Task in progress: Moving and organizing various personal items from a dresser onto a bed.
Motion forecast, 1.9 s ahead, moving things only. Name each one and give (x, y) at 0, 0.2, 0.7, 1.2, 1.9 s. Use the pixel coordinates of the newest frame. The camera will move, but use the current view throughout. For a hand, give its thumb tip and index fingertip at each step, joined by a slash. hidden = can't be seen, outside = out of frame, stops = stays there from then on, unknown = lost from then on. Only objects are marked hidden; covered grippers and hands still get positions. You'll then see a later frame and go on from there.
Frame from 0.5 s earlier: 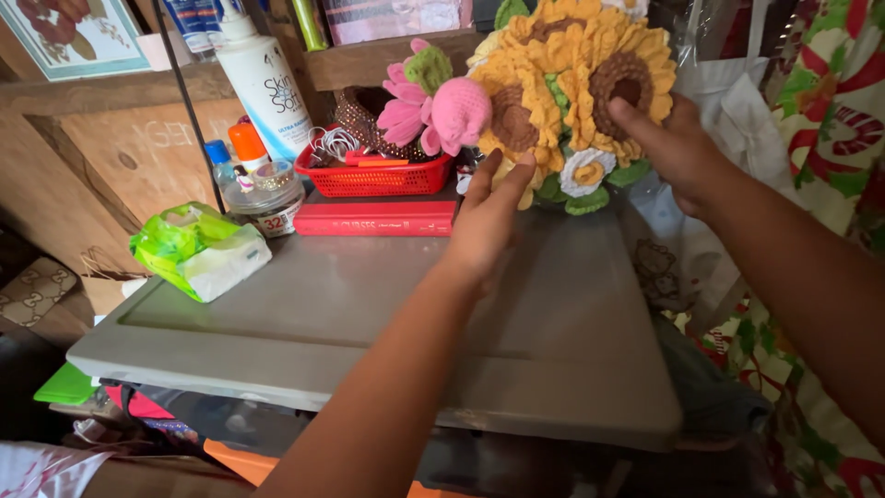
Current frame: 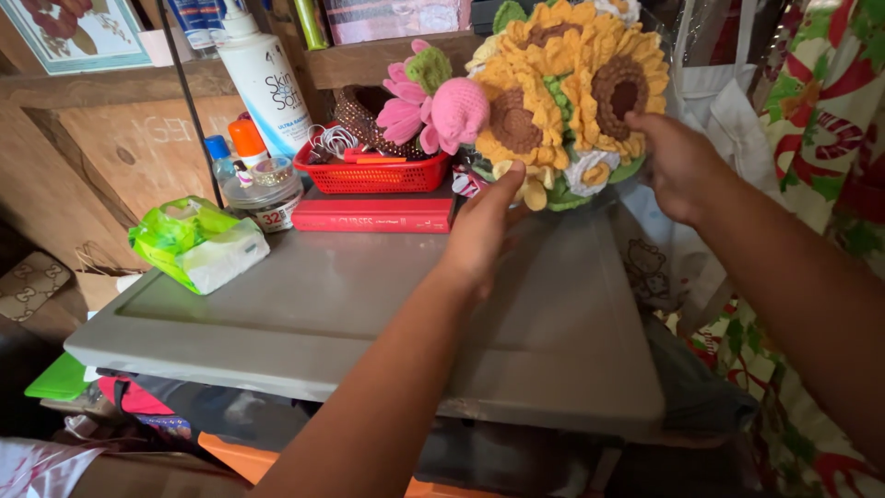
crocheted sunflower bouquet: (568, 101) (571, 105) (595, 124) (598, 127) (587, 119)
left hand: (515, 167)/(520, 175) (524, 170)/(527, 179) (537, 191)/(551, 198) (498, 162)/(464, 170) (442, 118)/(455, 121)
right hand: (633, 115)/(633, 120) (635, 122)/(622, 117) (660, 148)/(637, 130) (678, 150)/(714, 127) (587, 101)/(606, 77)

